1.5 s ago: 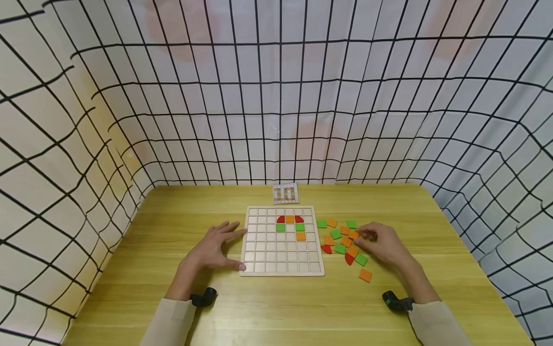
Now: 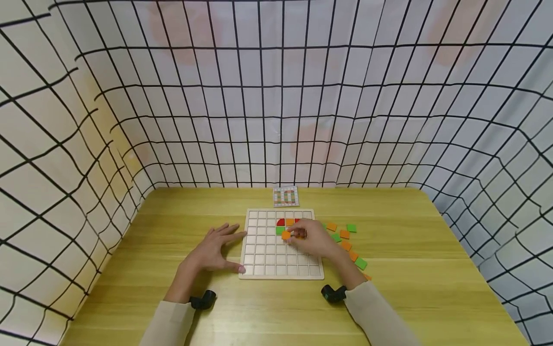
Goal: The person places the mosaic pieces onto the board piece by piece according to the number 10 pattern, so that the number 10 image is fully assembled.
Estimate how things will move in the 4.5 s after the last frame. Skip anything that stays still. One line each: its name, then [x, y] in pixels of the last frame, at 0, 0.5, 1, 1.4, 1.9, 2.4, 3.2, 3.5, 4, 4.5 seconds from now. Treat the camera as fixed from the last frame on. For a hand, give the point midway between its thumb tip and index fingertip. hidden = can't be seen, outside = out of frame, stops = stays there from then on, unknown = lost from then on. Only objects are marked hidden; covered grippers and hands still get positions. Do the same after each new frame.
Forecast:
green square tile: [351, 228] [351, 228] [351, 228] [351, 228] [351, 228] [351, 228] [351, 229] [351, 229] [346, 230] [331, 233]
right hand: [293, 237] [287, 239] [287, 239] [296, 236] [325, 230] [355, 228] [357, 231] [358, 230] [354, 230] [337, 236]

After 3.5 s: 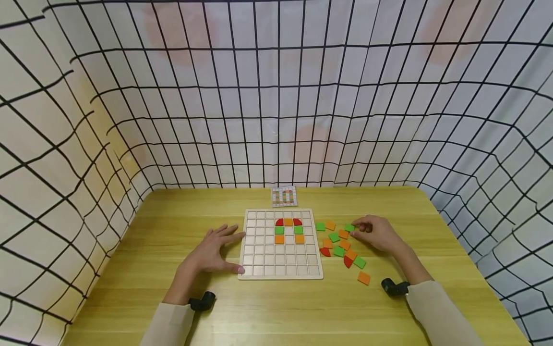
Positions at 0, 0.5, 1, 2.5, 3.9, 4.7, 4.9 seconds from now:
green square tile: [349, 228] [345, 229] [329, 232] [300, 248] stops
right hand: [356, 229] [352, 229] [336, 235] [312, 246] [361, 257] [369, 260] [368, 256]

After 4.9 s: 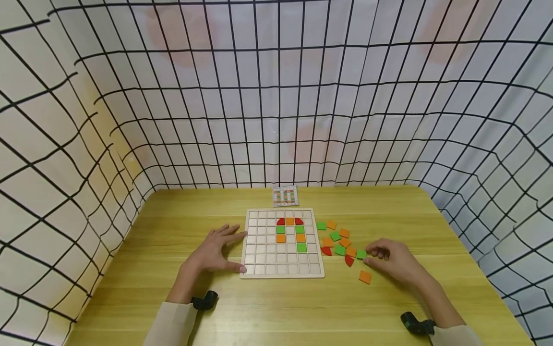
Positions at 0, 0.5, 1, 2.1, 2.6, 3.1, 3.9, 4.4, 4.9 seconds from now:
green square tile: [361, 255] [346, 244] [314, 239] [280, 248] stops
right hand: [369, 255] [355, 245] [323, 242] [289, 249] [290, 248] [306, 241] [343, 248] [353, 260] [354, 259]

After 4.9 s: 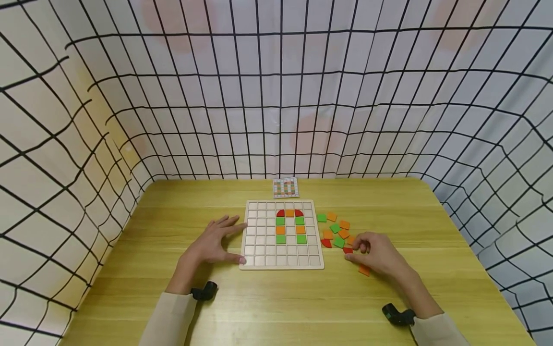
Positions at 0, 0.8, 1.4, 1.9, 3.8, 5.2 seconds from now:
red quarter-circle tile: [348, 250] [345, 246] [320, 242] [305, 248] stops
right hand: [355, 253] [349, 248] [325, 245] [310, 249] [349, 238] [360, 241]

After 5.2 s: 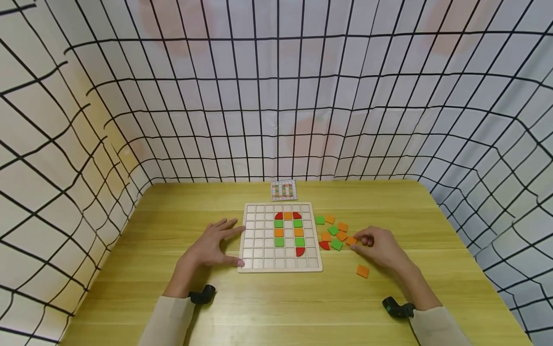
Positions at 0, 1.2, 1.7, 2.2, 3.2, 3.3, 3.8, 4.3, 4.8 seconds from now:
orange square tile: [350, 241] [305, 243] [291, 250] stops
right hand: [358, 243] [311, 245] [298, 252] [297, 253] [330, 246] [331, 247] [335, 250] [335, 251] [324, 249]

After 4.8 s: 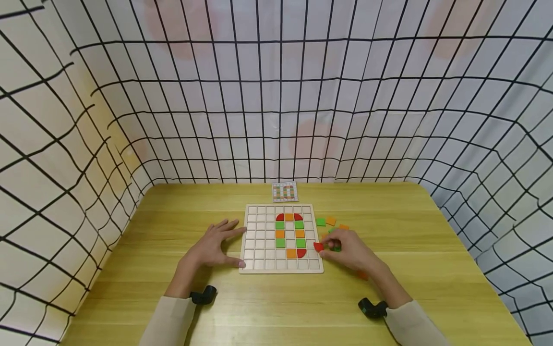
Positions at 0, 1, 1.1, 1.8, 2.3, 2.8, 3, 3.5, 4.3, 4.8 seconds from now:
red quarter-circle tile: [319, 247] [284, 252] stops
orange square tile: [344, 228] [344, 228] [344, 228] [344, 228] [344, 228] [344, 228] [344, 228] [344, 228] [347, 227] [326, 216]
right hand: [325, 250] [291, 255] [290, 255] [288, 255] [304, 245] [332, 234] [340, 230] [350, 228] [354, 227] [331, 218]

